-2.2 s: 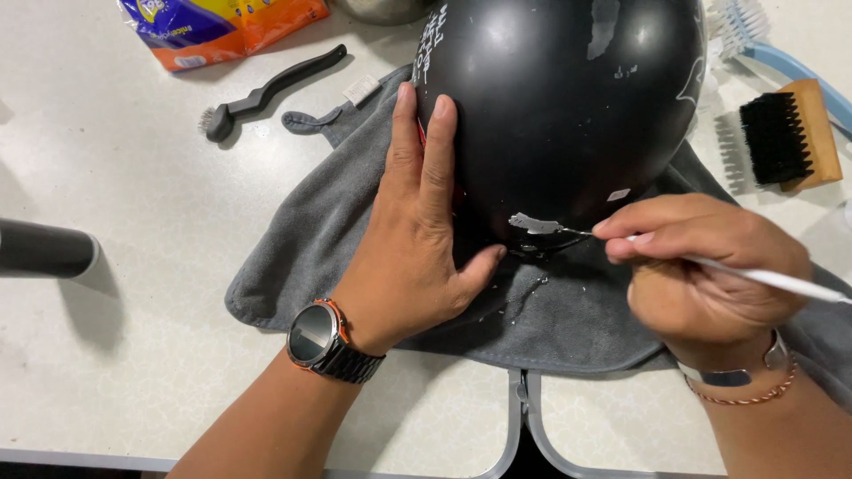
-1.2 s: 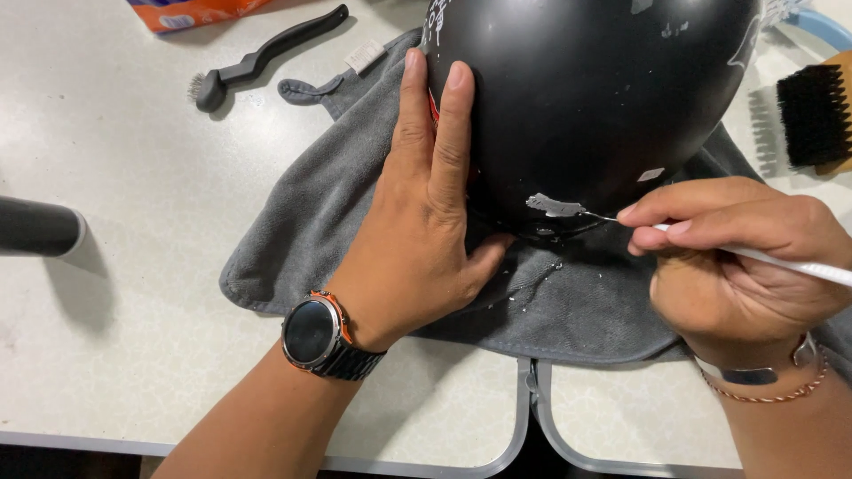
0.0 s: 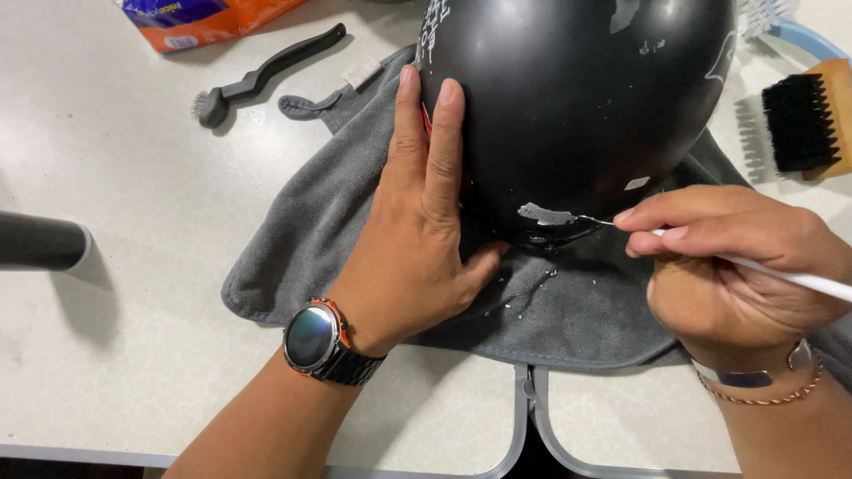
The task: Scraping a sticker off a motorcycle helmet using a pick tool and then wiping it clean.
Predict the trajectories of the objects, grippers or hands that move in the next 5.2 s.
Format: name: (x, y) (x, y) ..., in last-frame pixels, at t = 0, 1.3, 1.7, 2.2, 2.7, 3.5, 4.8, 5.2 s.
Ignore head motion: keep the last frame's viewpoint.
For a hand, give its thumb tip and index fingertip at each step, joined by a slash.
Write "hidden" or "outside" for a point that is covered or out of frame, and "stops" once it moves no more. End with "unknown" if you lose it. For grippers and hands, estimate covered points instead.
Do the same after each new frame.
white-handled metal pick tool: (759, 267) (755, 256) (738, 249) (709, 265) (705, 263) (704, 258) (692, 274) (691, 266)
black motorcycle helmet: (576, 82) (574, 91) (569, 95) (569, 104) (567, 111) (570, 117) (569, 134) (570, 138)
left hand: (499, 243)/(449, 91) (499, 237)/(448, 92) (497, 237)/(448, 93) (500, 230)/(447, 96) (494, 233)/(451, 100) (491, 239)/(450, 97) (491, 227)/(451, 99) (484, 237)/(453, 105)
right hand: (637, 222)/(663, 244) (640, 198)/(645, 246) (650, 197)/(653, 256) (606, 223)/(623, 273) (621, 223)/(635, 266) (616, 223)/(637, 264) (589, 237)/(624, 264) (591, 229)/(630, 261)

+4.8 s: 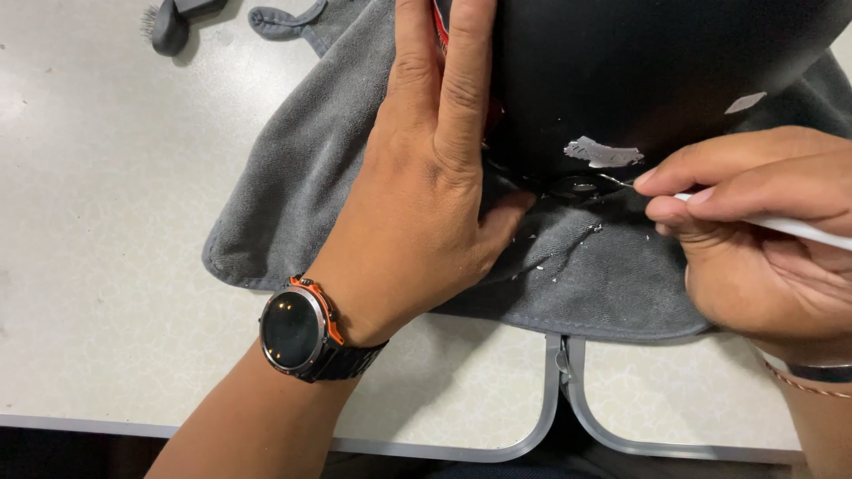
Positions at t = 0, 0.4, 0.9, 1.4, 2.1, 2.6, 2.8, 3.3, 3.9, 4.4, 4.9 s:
white-handled metal pick tool: (793, 229) (791, 217) (791, 211) (799, 202) outside outside outside outside outside (842, 182) (834, 178)
black motorcycle helmet: (639, 35) (637, 42) (635, 52) (636, 35) outside outside outside outside (645, 3) (635, 50) (634, 59)
left hand: (519, 171)/outside (509, 184)/outside (511, 188)/(479, 0) (508, 180)/outside (514, 184)/outside stops
right hand: (648, 181)/(694, 215) (651, 170)/(702, 211) (671, 160)/(678, 211) (661, 141)/(666, 203) (673, 140)/(697, 195) (717, 140)/(713, 185) (727, 114)/(717, 174) (720, 147)/(732, 173) (749, 105)/(714, 177) (718, 112)/(688, 173) (706, 116)/(701, 187)

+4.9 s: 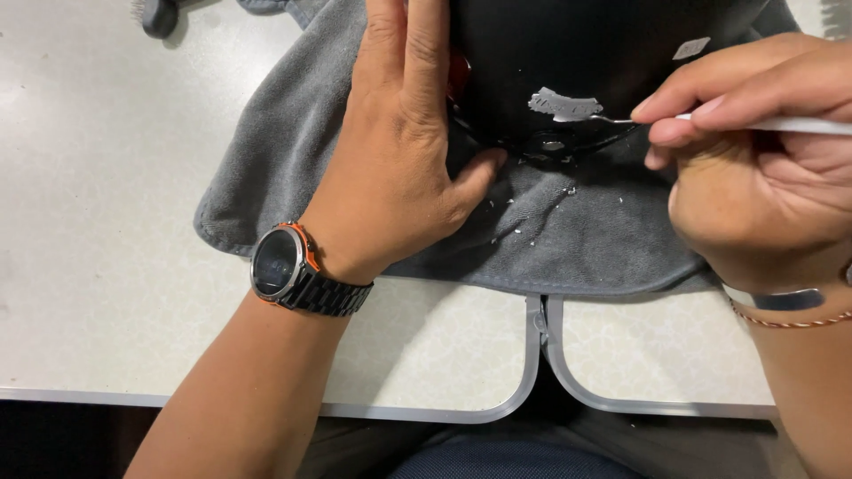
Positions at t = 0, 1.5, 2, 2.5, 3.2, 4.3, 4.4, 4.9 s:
white-handled metal pick tool: (785, 125) (847, 116) outside outside (780, 143) (790, 142) (775, 131) (771, 138)
black motorcycle helmet: (595, 21) outside outside outside outside outside outside outside
left hand: (497, 152)/outside (492, 149)/outside (491, 148)/outside (502, 151)/outside (517, 161)/outside (518, 159)/outside stops
right hand: (667, 74)/(665, 144) (696, 61)/(683, 127) (754, 20)/(791, 60) outside (688, 83)/(691, 133) (699, 66)/(694, 122) stops

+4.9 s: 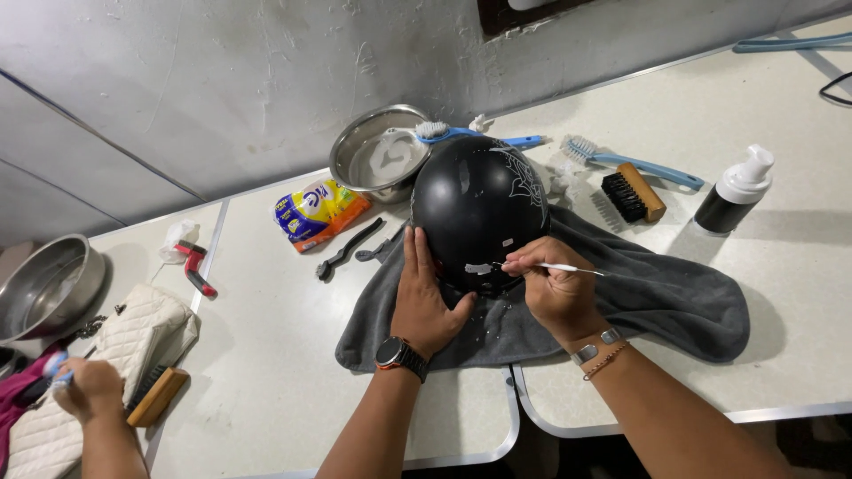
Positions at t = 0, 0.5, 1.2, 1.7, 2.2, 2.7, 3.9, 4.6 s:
white-handled metal pick tool: (552, 266) (548, 269) (609, 220) (574, 216) (615, 203) (578, 238) (521, 283) (599, 277)
left hand: (475, 294)/(416, 221) (475, 293)/(415, 221) (476, 293)/(416, 219) (468, 281)/(407, 217) (478, 298)/(426, 241) (476, 305)/(427, 237) (465, 304)/(427, 239) (497, 313)/(496, 290)
right hand: (514, 247)/(522, 265) (510, 251)/(517, 269) (576, 218)/(578, 224) (565, 230)/(547, 240) (594, 218)/(576, 225) (548, 246)/(555, 239) (519, 322)/(525, 228) (591, 273)/(568, 280)

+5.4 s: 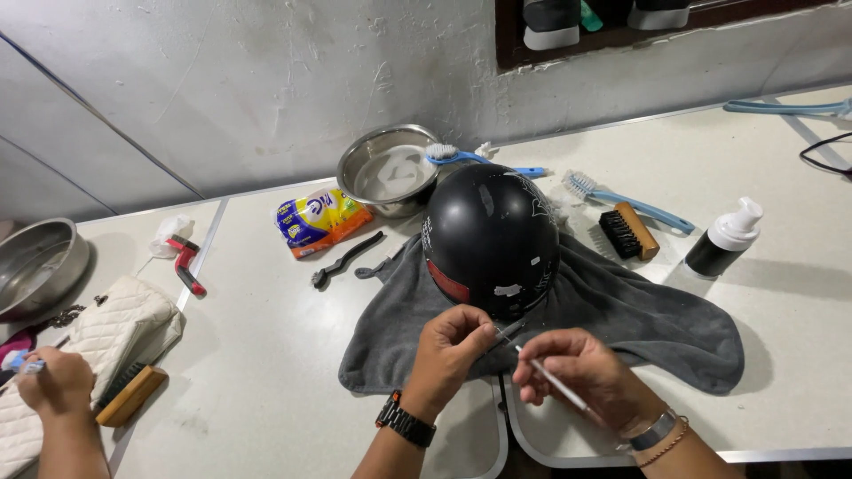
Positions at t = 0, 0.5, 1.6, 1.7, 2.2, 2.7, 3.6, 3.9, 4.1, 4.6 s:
white-handled metal pick tool: (554, 382) (468, 363) (434, 319) (437, 319) (451, 315) (452, 315) (463, 333) (465, 328) (458, 319) (459, 309)
left hand: (494, 327)/(491, 336) (469, 341)/(480, 347) (466, 304)/(463, 310) (468, 306)/(470, 304) (464, 312)/(481, 292) (465, 309)/(480, 293) (478, 320)/(485, 309) (475, 318)/(484, 309) (464, 306)/(475, 298) (466, 298)/(480, 297)
right hand: (544, 365)/(522, 358) (460, 383)/(489, 364) (458, 218)/(454, 184) (458, 217)/(454, 184) (458, 218)/(457, 181) stops

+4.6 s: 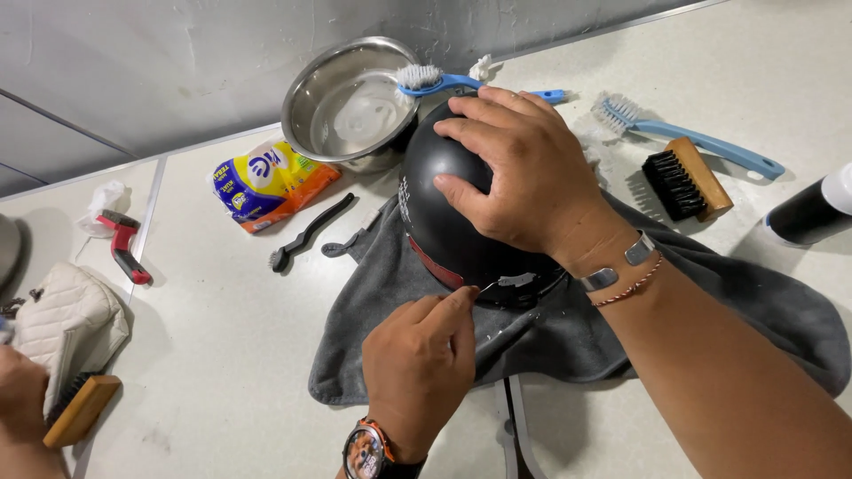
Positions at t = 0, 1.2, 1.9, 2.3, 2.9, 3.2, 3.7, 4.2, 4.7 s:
white-handled metal pick tool: (446, 319) (438, 301) (445, 308) (374, 303) (544, 384) (599, 412) (606, 414) (590, 397) (601, 392)
left hand: (456, 303)/(474, 301) (452, 293)/(463, 308) (457, 299)/(477, 294) (377, 306)/(398, 307) (470, 344)/(479, 340) (530, 364)/(540, 361) (498, 372)/(509, 370) (510, 391)/(521, 389) (518, 406)/(526, 398)
right hand: (442, 183)/(440, 127) (442, 184)/(441, 129) (442, 184)/(440, 128) (439, 173)/(437, 123) (534, 408)/(533, 332) (548, 416)/(551, 371) (552, 414)/(543, 402) (533, 398)/(523, 384) (539, 392)/(544, 384)

